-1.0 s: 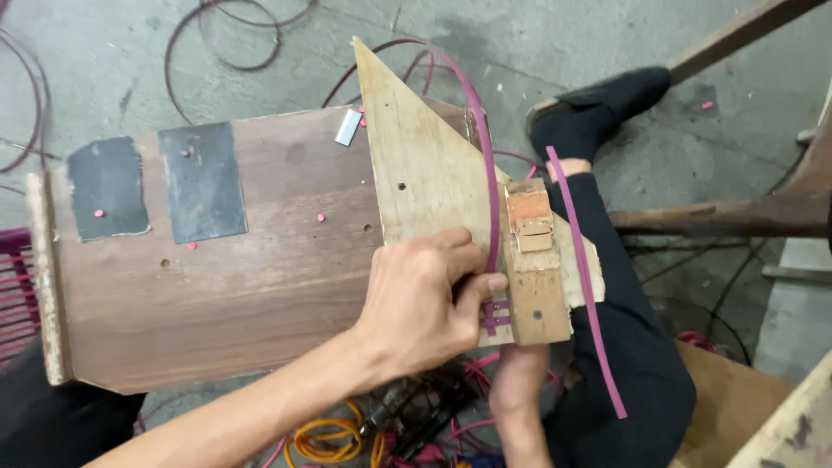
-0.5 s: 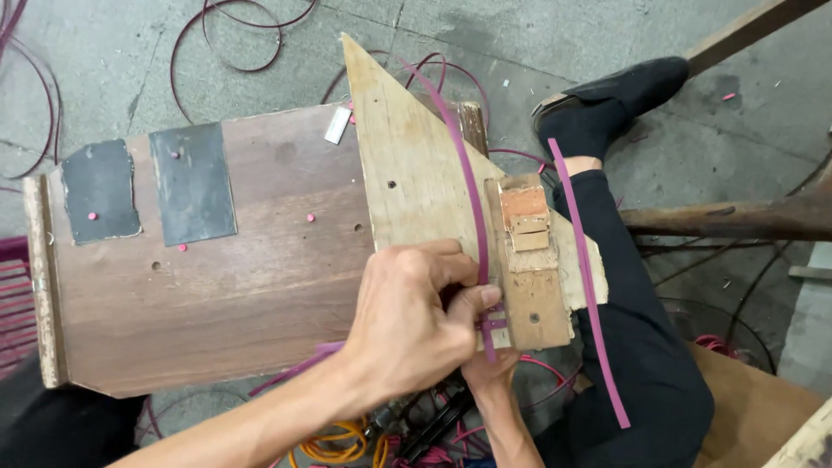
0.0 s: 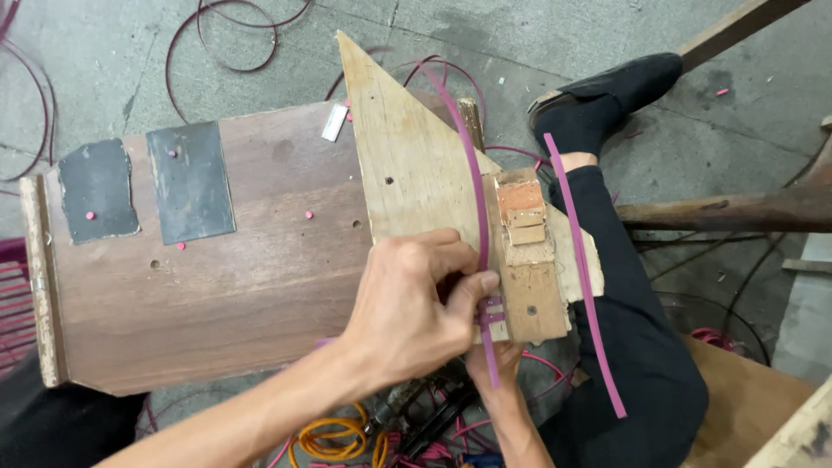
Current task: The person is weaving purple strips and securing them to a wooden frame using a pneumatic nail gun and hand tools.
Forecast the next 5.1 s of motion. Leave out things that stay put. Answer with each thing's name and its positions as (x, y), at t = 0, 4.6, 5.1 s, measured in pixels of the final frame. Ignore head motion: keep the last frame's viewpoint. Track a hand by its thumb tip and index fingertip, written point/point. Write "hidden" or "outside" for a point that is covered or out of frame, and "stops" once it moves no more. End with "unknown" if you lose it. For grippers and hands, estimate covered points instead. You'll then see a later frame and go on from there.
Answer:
long purple strip: (480, 208) (472, 193) (495, 185)
left hand: (483, 280)/(471, 280) (465, 212)/(454, 179) (520, 195)/(496, 207)

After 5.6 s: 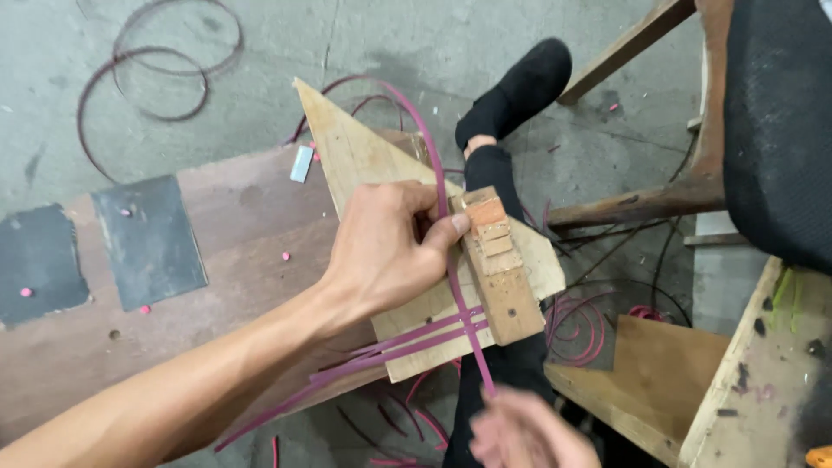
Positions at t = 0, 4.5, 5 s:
long purple strip: (443, 208) (414, 205) (409, 222)
left hand: (460, 217)/(442, 221) (452, 345)/(443, 271) (410, 270)/(429, 257)

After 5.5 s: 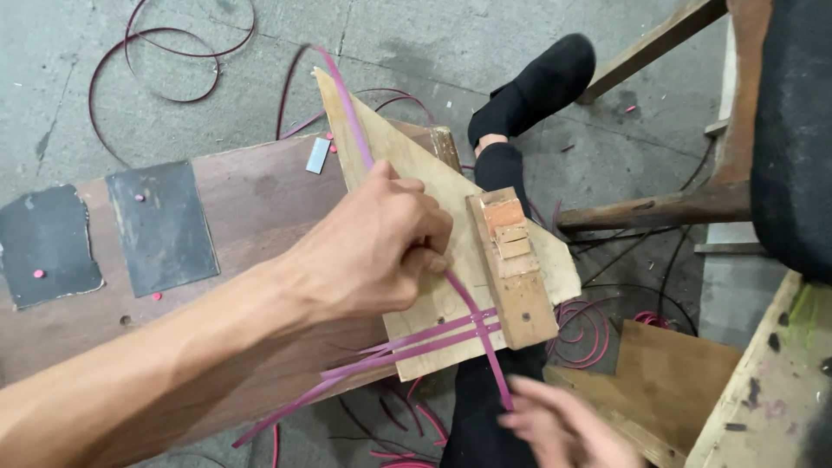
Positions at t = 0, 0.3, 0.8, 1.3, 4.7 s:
long purple strip: (416, 234) (447, 248) (463, 253) (431, 198) (431, 198)
left hand: (412, 261)/(419, 270) (444, 248)/(442, 241) (451, 243)/(454, 228) (233, 354)/(226, 333) unknown
right hand: (550, 425)/(535, 403) (478, 376)/(466, 390) (498, 384)/(483, 398) (515, 321)/(521, 325) unknown

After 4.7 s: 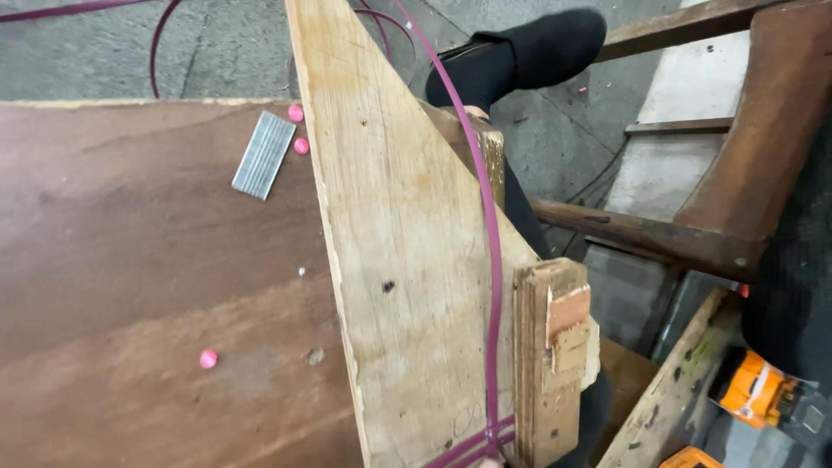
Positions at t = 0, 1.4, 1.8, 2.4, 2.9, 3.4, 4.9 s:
small steel hammer: hidden hidden hidden hidden (654, 466) (588, 463) outside

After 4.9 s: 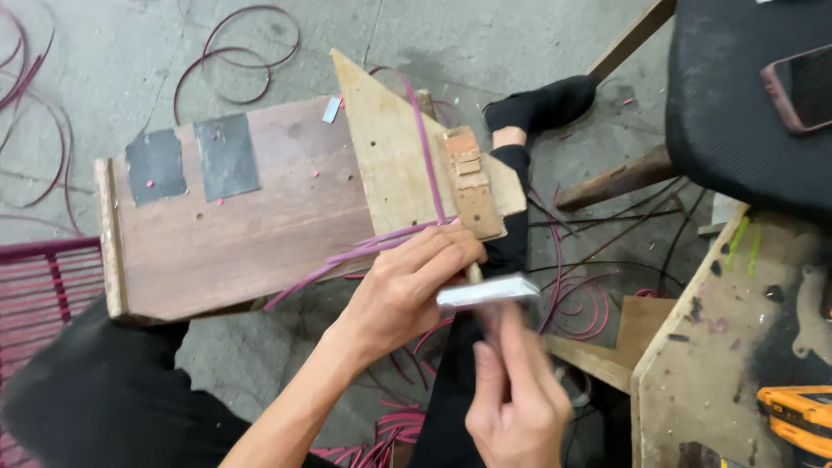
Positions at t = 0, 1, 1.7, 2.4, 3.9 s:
long purple strip: (426, 156) (426, 156) (446, 114) (410, 110) (371, 139)
small steel hammer: (489, 302) (417, 382) (401, 322) stops
left hand: (460, 276)/(476, 252) (364, 256)/(349, 216) (441, 159)/(421, 164) (429, 120)/(417, 128) (421, 115)/(409, 125)
right hand: (502, 352)/(531, 309) (423, 378)/(428, 360) (468, 301)/(443, 288) (456, 287)/(447, 309) (453, 281)/(440, 290)

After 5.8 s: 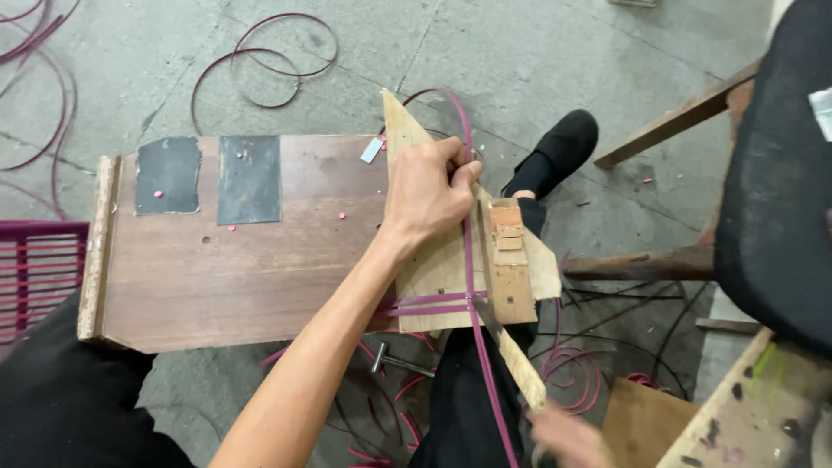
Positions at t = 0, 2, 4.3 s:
left hand: (474, 166)/(462, 173) (471, 160)/(461, 166) (466, 138)/(458, 142)
right hand: (581, 444)/(559, 418) outside/(528, 455) outside/(544, 464)

